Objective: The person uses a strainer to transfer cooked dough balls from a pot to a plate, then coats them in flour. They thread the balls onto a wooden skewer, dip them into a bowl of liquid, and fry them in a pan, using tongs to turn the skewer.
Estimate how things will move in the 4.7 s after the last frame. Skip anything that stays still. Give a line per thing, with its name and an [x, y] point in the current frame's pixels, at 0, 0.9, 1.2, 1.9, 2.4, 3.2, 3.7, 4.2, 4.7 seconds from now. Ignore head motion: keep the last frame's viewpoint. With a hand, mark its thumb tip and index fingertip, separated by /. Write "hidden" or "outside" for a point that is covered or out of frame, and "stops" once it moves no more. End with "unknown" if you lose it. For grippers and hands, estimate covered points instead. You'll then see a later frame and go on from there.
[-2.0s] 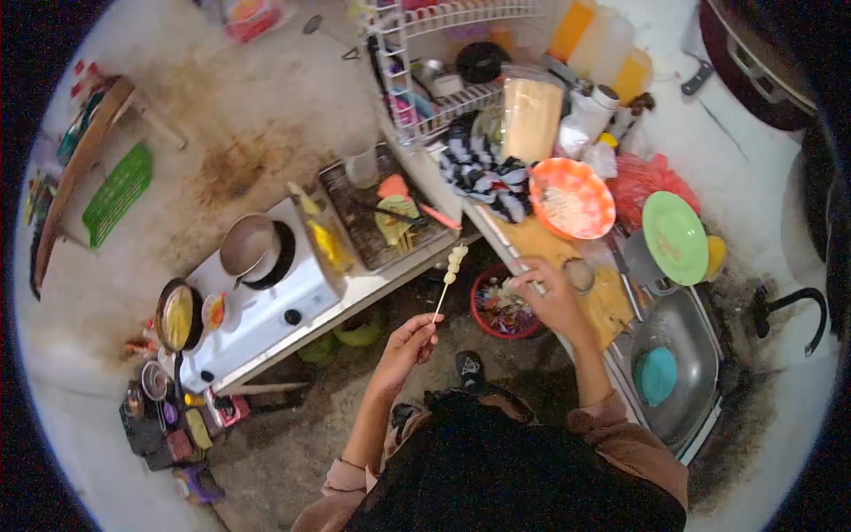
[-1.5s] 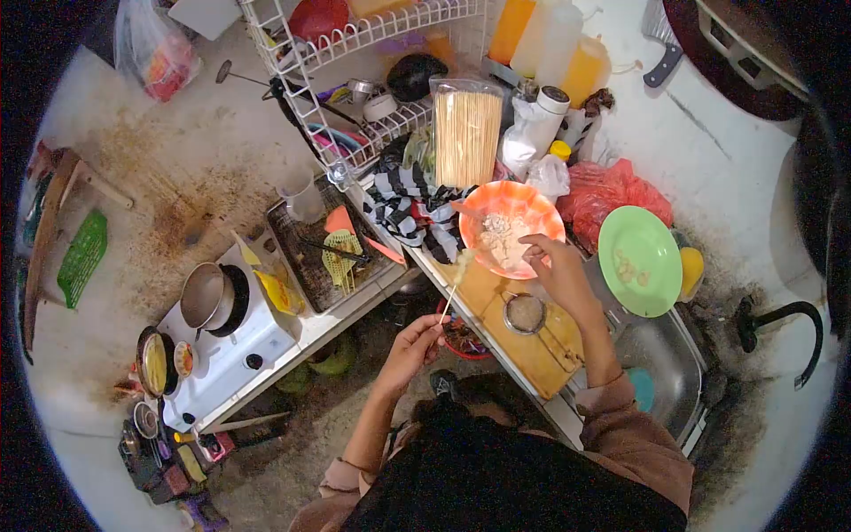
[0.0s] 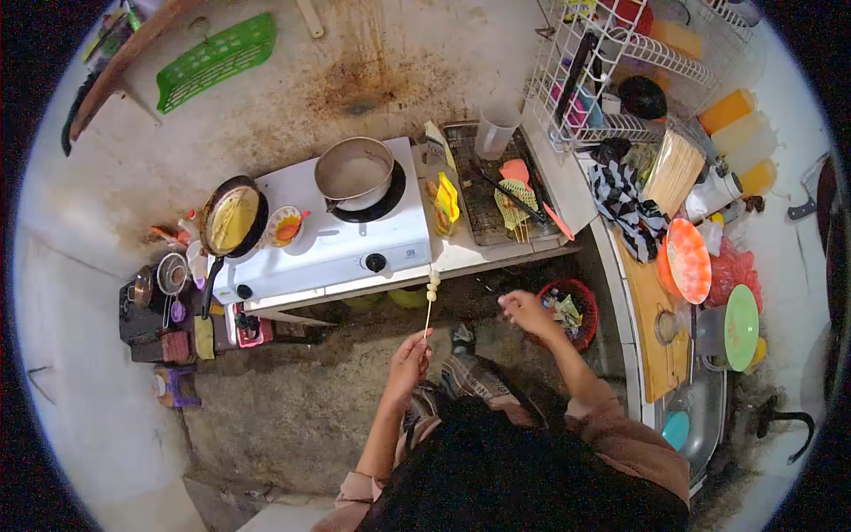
wooden skewer with pale dough balls: [431, 301] [487, 194] [543, 186] [598, 198] [696, 219] [740, 238] [740, 243] [735, 240] [733, 237]
left hand: [424, 341]/[431, 331] [474, 219]/[480, 220] [519, 205]/[526, 207] [566, 207]/[572, 213] [674, 223]/[676, 228] [726, 241]/[726, 246] [726, 244]/[725, 250] [721, 241]/[719, 246] [719, 239]/[719, 244]
right hand: [500, 302]/[502, 303] [546, 203]/[559, 182] [609, 202]/[630, 179] [633, 258]/[637, 252] [733, 301]/[732, 308] [764, 289]/[764, 297] [777, 297]/[779, 284] [763, 296]/[764, 293] [751, 255]/[748, 248]

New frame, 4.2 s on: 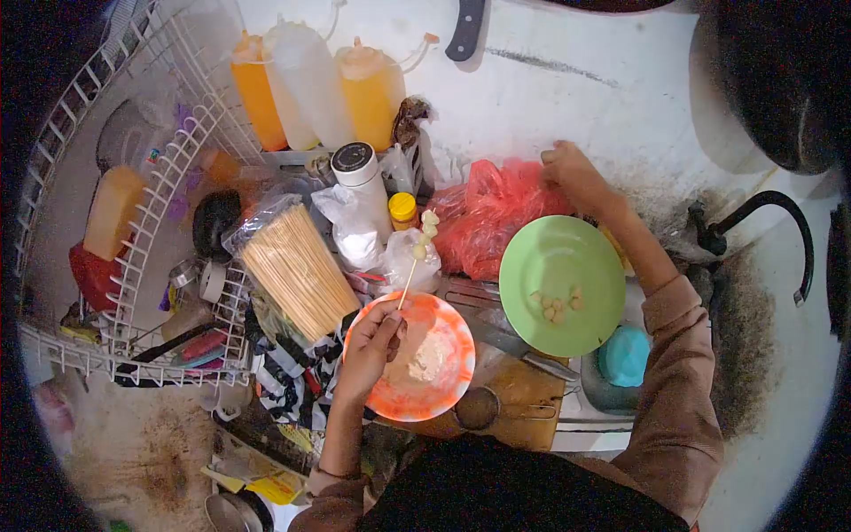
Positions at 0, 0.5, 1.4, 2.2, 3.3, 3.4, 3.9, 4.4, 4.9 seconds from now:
wooden skewer with pale dough balls: [418, 257] [411, 258] [291, 336] [254, 512] [262, 529] outside outside outside outside
black-handled metal tongs: [273, 435] [273, 435] [273, 435] [259, 440] [267, 456] [259, 484] outside outside outside
left hand: [396, 313]/[407, 307] [391, 314]/[403, 307] [296, 403]/[308, 385] outside/[278, 527] outside outside outside outside outside
right hand: [553, 187]/[550, 183] [475, 189]/[464, 180] [399, 149]/[379, 139] [270, 445]/[278, 411] [289, 469]/[295, 459] [281, 490]/[287, 486] outside outside outside

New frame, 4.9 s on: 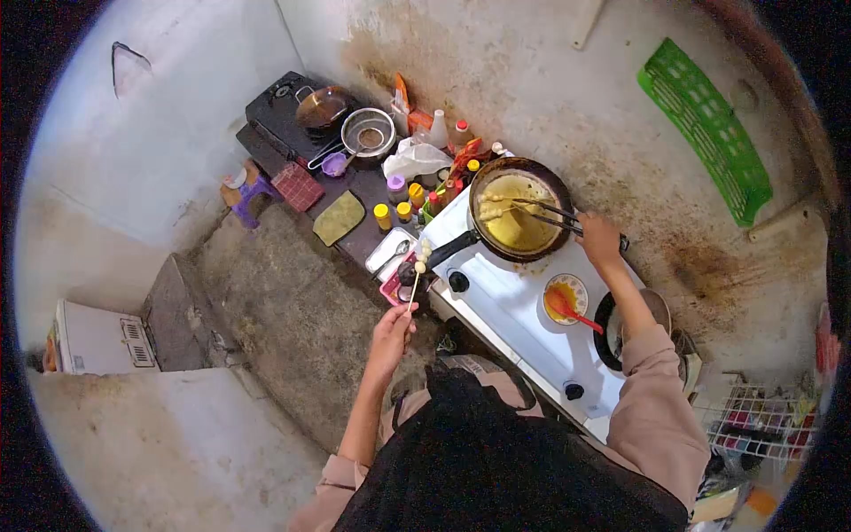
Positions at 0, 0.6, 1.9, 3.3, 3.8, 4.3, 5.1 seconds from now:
wooden skewer with pale dough balls: [419, 271] [453, 245] [499, 227] stops
left hand: [407, 314]/[415, 307] [430, 280]/[434, 274] [475, 269]/[473, 264] stops
right hand: [577, 241]/[581, 220] [580, 256]/[583, 233] [593, 225]/[608, 252] [589, 239]/[606, 267] [580, 237]/[594, 267] [583, 233]/[594, 262] [584, 239]/[597, 268]

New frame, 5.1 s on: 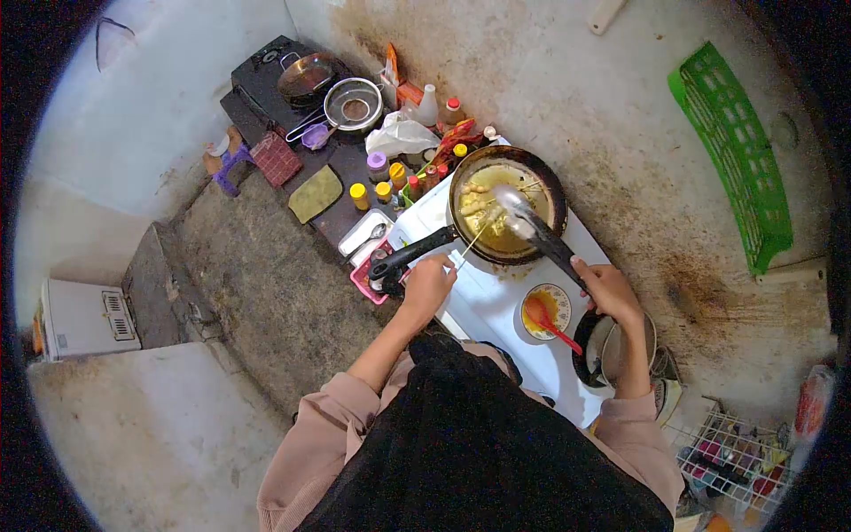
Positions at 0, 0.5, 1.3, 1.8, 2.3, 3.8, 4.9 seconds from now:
black-handled metal tongs: [547, 239] [551, 242] [551, 241] [536, 244] [541, 235] [531, 246] [540, 249]
right hand: [575, 259]/[585, 291] [575, 264]/[591, 294] [574, 266]/[585, 295] [561, 264]/[571, 299] [564, 258]/[566, 293] [554, 276]/[562, 296] [559, 281]/[568, 302]

